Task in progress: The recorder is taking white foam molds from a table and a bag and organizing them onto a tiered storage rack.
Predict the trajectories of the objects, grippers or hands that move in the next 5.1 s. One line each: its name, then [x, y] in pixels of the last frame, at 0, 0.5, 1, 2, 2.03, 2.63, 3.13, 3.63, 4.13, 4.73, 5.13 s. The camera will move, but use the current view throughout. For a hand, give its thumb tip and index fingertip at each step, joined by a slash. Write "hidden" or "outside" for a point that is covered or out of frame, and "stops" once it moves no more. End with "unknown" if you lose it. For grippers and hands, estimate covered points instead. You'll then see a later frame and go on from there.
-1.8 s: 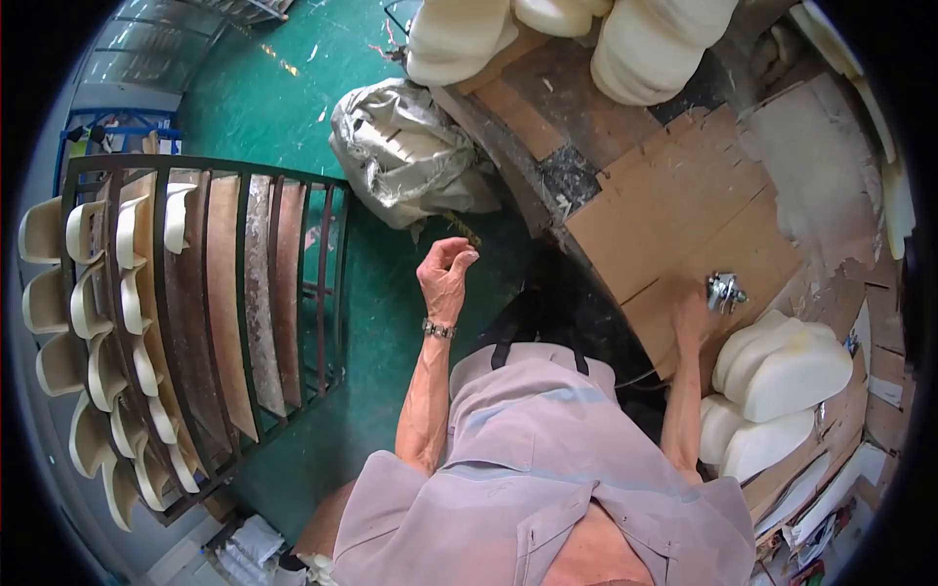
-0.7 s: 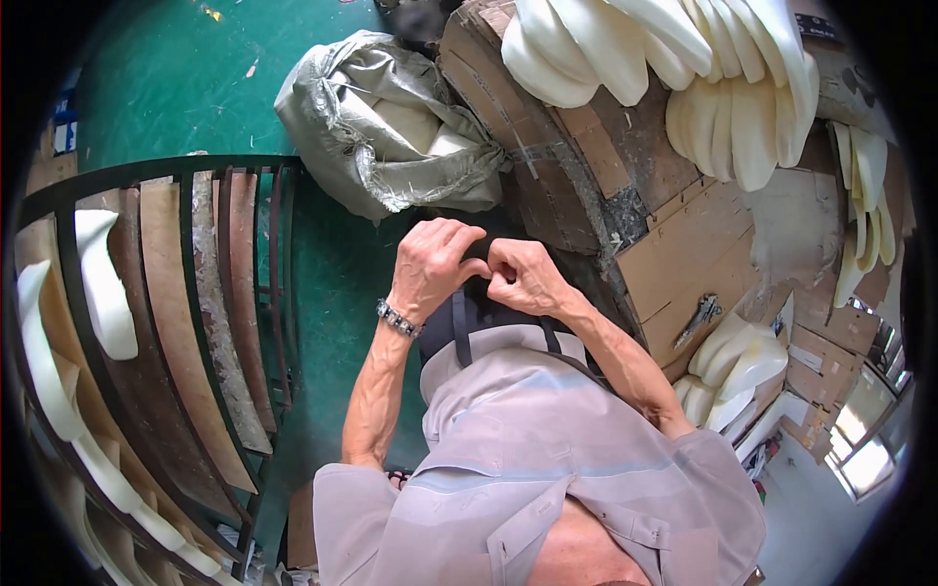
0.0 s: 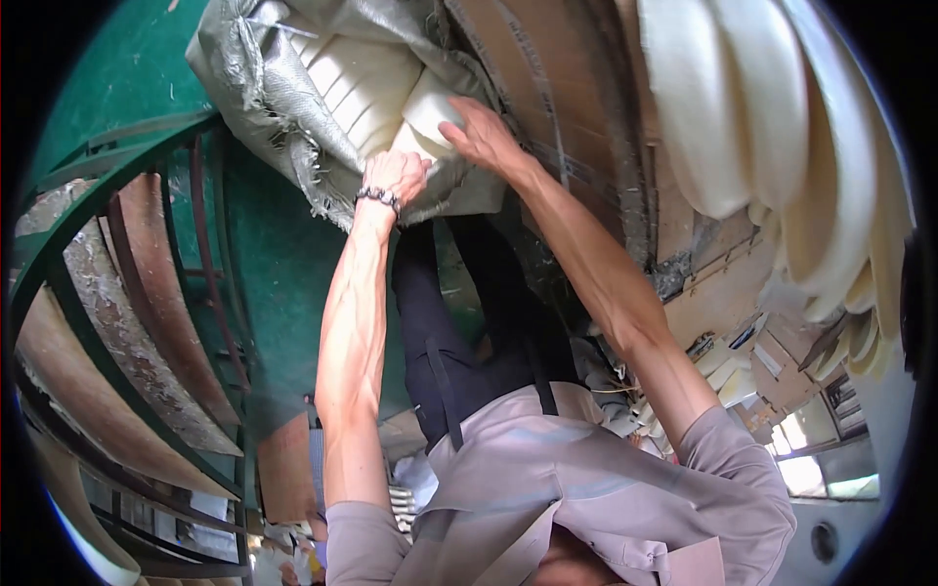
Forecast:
metal spray gun: [699, 346] [699, 346] [699, 346] [699, 346] [699, 346] [699, 346] [699, 346] [699, 346] [699, 346] [674, 371] [656, 453]
stack of white foam molds: [432, 117] [443, 154] [430, 168] [399, 503] [414, 529] [784, 461] [761, 427] [738, 350] [750, 356] [745, 363] [740, 351]
left hand: [428, 166]/[413, 163] [408, 169]/[403, 156] [420, 190]/[423, 203] [386, 485]/[366, 438] [391, 493]/[370, 447] [592, 483]/[617, 419] [697, 420]/[711, 383] [671, 331]/[671, 304] [697, 373]/[719, 331] [695, 366]/[719, 327] [697, 350]/[721, 311]
right hand: [446, 126]/[453, 99] [475, 191]/[490, 144] [465, 190]/[475, 157] [497, 534]/[510, 544] [505, 544]/[523, 561] [715, 521]/[748, 475] [729, 467]/[735, 433] [725, 388]/[728, 368] [682, 346]/[688, 342] [661, 370]/[660, 366] [643, 457]/[644, 450]

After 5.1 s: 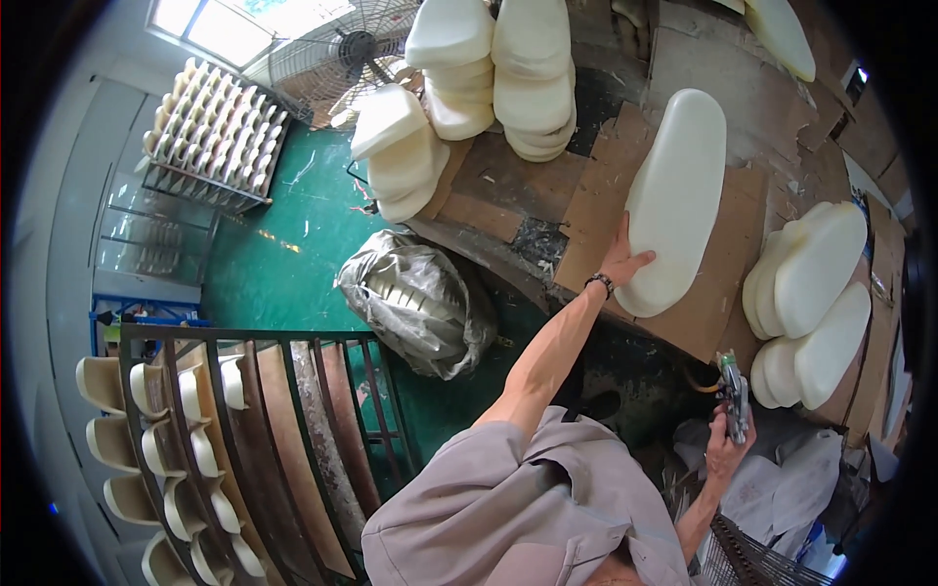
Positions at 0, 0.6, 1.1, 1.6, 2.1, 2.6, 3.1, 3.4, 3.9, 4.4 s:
metal spray gun: [733, 396] [728, 456] [719, 448] [735, 472] [708, 501] [703, 518] [702, 526] [687, 538] [728, 522] [711, 496]
stack of white foam molds: [673, 202] [680, 207] [682, 205] [684, 218] stops
left hand: [653, 255]/[622, 212] [648, 256]/[629, 215] [643, 263]/[624, 222] [598, 310]/[591, 288] [528, 365]/[523, 367] [544, 351]/[541, 347] [588, 303]/[593, 292] [601, 287]/[601, 270] [631, 279]/[625, 273] [644, 278]/[637, 266]
right hand: [724, 417]/[725, 408] [705, 467]/[745, 429] [699, 457]/[745, 422] [702, 482]/[748, 450] [687, 511]/[728, 483] [681, 529]/[721, 499] [672, 543]/[709, 511] [671, 548]/[710, 516] [702, 531]/[742, 505] [695, 507]/[727, 476]

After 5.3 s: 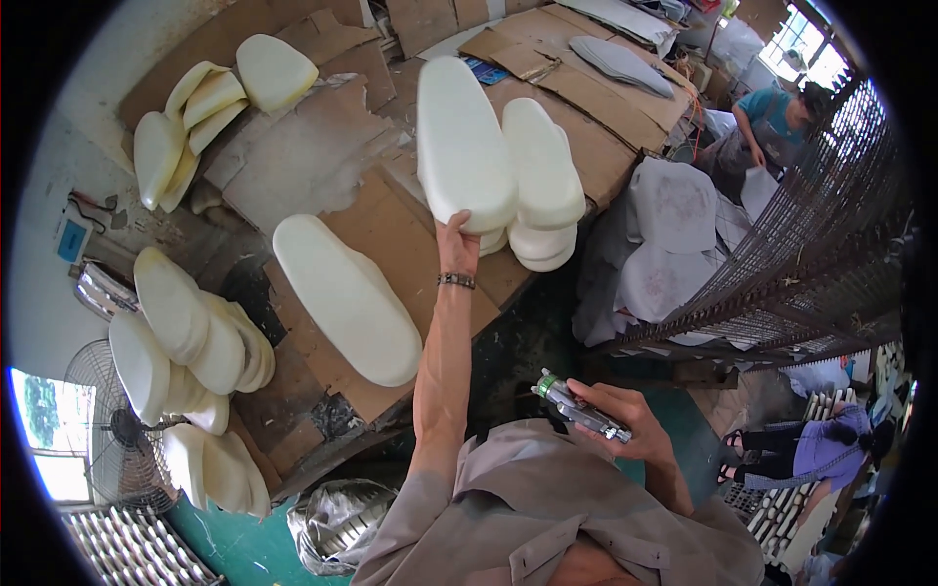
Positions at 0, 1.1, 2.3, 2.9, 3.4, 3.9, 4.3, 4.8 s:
metal spray gun: [579, 406] [556, 405] [599, 408] [617, 415] [601, 383] [557, 390] [503, 399] [473, 419]
white foam mold: [463, 144] [466, 162] stops
white foam mold: [347, 299] [347, 299] [347, 299] [347, 299] [346, 301] [319, 301] [143, 351] [121, 365]
left hand: [466, 214]/[452, 194] [443, 480]/[446, 480] [444, 458]/[444, 454] [393, 390]/[386, 383] [391, 372]/[382, 362] [368, 360]/[350, 351] [199, 408]/[183, 400] [137, 390]/[139, 381]
right hand: [584, 431]/[572, 381] [565, 410]/[549, 367] [612, 428]/[584, 395] [626, 433]/[602, 399] [604, 401]/[595, 357] [563, 403]/[546, 363] [513, 410]/[484, 377] [491, 430]/[459, 396]

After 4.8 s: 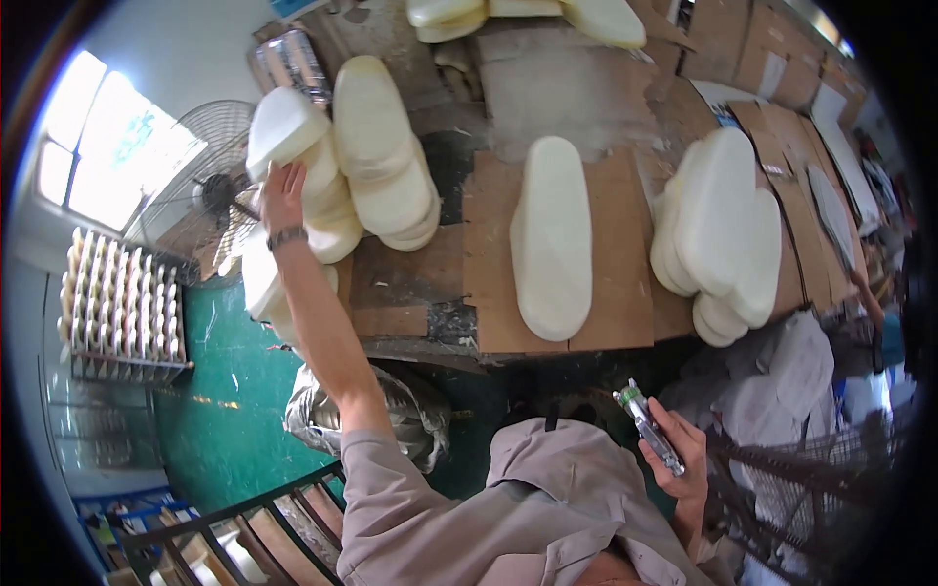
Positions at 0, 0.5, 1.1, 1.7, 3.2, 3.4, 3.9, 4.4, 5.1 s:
metal spray gun: [648, 425] [688, 421] [714, 463] [721, 478] [707, 447] [698, 431] [694, 406] [712, 417] [711, 448]
white foam mold: [553, 236] [553, 236] [553, 236] [553, 236] [623, 158] [630, 172] stops
white foam mold: hidden hidden hidden hidden [570, 222] [570, 222] [554, 240] stops
left hand: [282, 163]/[288, 158] [482, 437]/[484, 434] [490, 410]/[491, 405] [497, 451]/[498, 447] [606, 191]/[603, 184] [624, 248]/[613, 230] [540, 311]/[516, 298] [523, 320]/[514, 310] [517, 332]/[517, 320]
right hand: [649, 442]/[657, 400] [681, 432]/[699, 392] [707, 479]/[725, 441] [713, 496]/[725, 462] [700, 470]/[721, 423] [693, 452]/[711, 405] [695, 425]/[703, 377] [708, 431]/[723, 389] [710, 467]/[718, 424]

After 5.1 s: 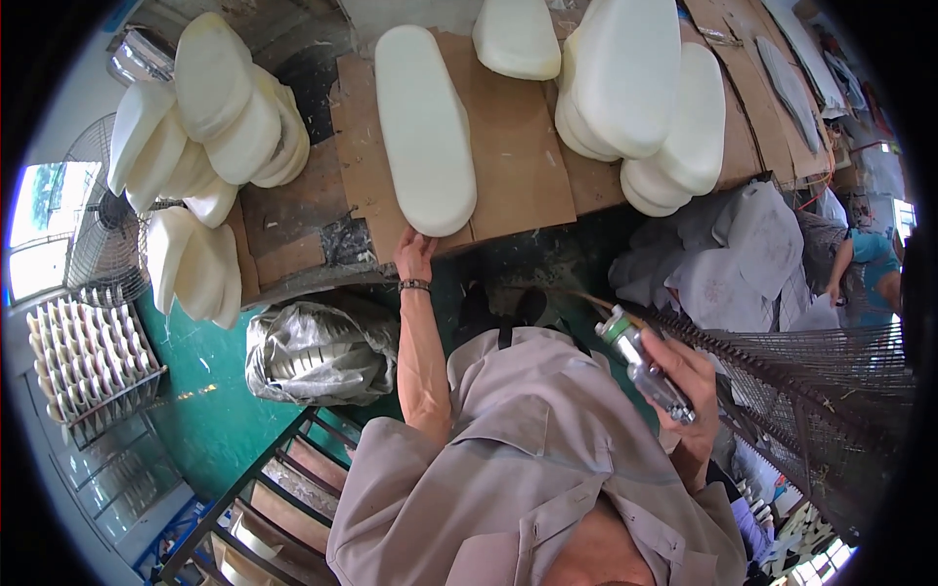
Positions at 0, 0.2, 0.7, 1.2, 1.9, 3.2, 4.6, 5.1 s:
metal spray gun: [643, 363] [644, 376] [656, 394] [629, 308] [431, 117] hidden hidden [419, 139]
white foam mold: [425, 130] [424, 133] [422, 134] [423, 127] [340, 262] [299, 459] [304, 566] [308, 573]
left hand: [419, 235]/[417, 221] [417, 235]/[415, 222] [412, 234]/[411, 222] [420, 217]/[420, 204] [337, 381]/[341, 347] [370, 514]/[346, 486] [315, 553]/[310, 549] [338, 583]/[330, 570]
right hand: [648, 385]/[648, 333] [649, 395]/[648, 343] [655, 419]/[652, 364] [633, 340]/[650, 278] [453, 133]/[456, 90] [246, 332]/[259, 340] [302, 548]/[310, 549] [296, 432]/[305, 425]

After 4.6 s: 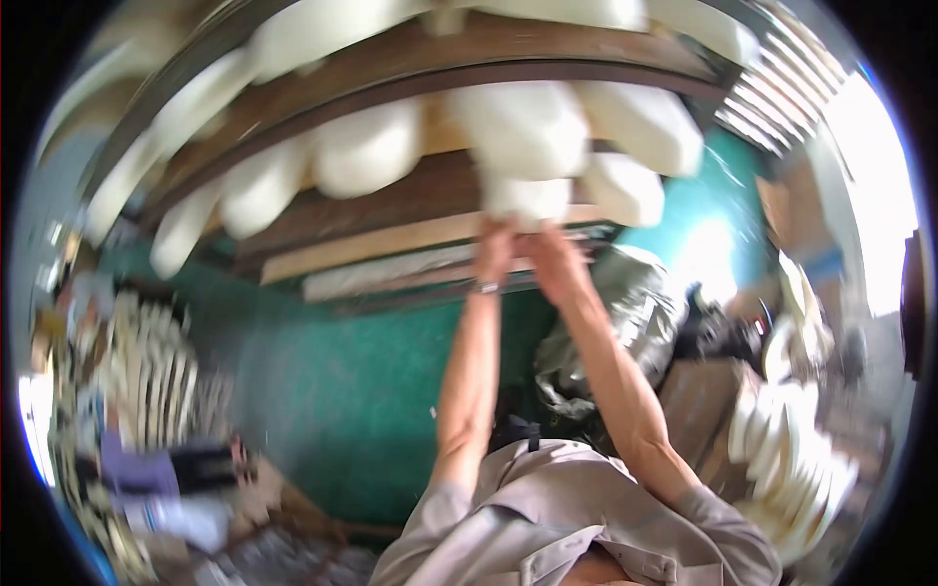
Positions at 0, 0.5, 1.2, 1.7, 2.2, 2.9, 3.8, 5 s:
white foam mold: [792, 427] [792, 427] [793, 430] [782, 428] [769, 425] [756, 418] [431, 254] [378, 199]
left hand: [513, 214]/[520, 204] [453, 214]/[468, 194] [753, 399]/[748, 397] [764, 423]/[753, 398] [745, 435]/[741, 414] [713, 382]/[708, 361] [440, 356]/[434, 324] [280, 211]/[295, 202]
right hand: [547, 227]/[528, 222] [644, 403]/[630, 394] [792, 468]/[785, 451] [767, 478]/[759, 460] [828, 413]/[817, 421] [833, 434]/[824, 422] [479, 342]/[453, 318] [689, 234]/[693, 220]

